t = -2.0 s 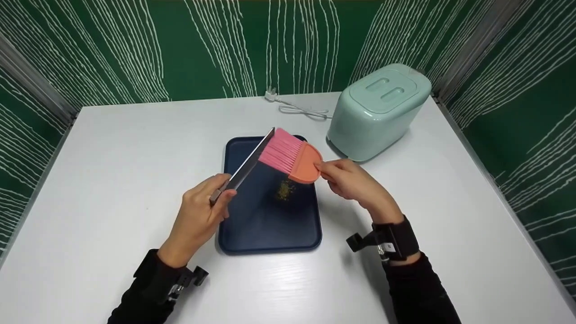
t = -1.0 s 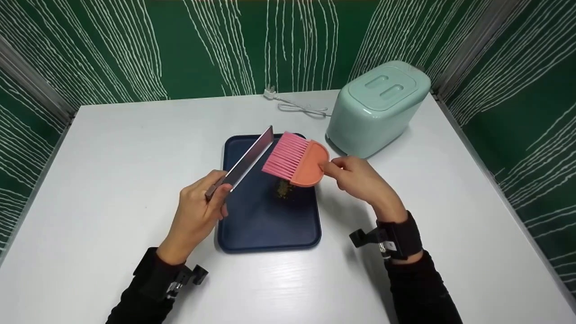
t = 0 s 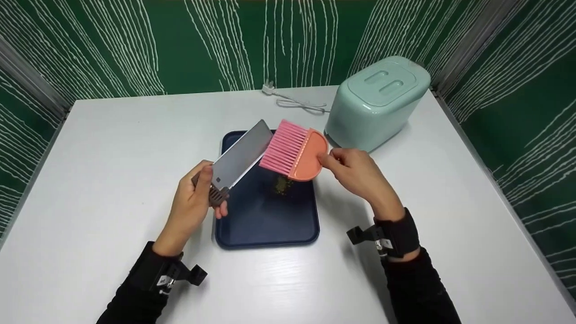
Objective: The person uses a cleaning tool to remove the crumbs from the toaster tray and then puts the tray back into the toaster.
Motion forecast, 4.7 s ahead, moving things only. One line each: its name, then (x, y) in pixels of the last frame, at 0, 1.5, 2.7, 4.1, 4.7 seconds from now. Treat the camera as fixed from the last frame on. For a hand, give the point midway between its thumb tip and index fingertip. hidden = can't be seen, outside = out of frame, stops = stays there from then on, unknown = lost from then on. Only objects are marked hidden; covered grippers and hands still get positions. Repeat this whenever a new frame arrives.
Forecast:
metal toaster crumb tray: (237, 161) (239, 159) (245, 164) (281, 178) (298, 173)
pink and orange hand brush: (299, 153) (364, 173) (381, 192) stops
left hand: (231, 169) (225, 165) (233, 168) (272, 181) (293, 177)
right hand: (340, 162) (402, 183) (414, 201) (413, 136) (381, 106)

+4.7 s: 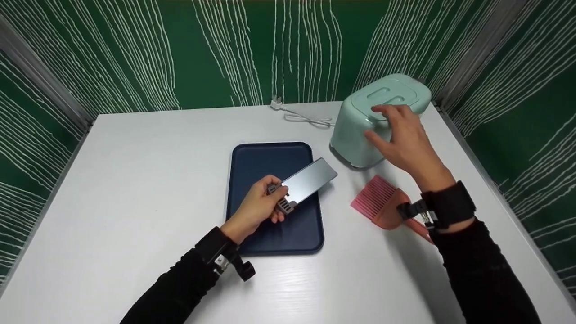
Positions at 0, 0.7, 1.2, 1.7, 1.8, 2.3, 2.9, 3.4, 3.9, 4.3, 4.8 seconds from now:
metal toaster crumb tray: (303, 184) (317, 175) (322, 173) (324, 171) (324, 171) (325, 171) (328, 169) (331, 167) (331, 166) (332, 165) (335, 161)
left hand: (298, 187) (313, 180) (317, 177) (319, 174) (320, 174) (321, 173) (325, 171) (335, 176) (332, 179) (332, 177) (338, 172)

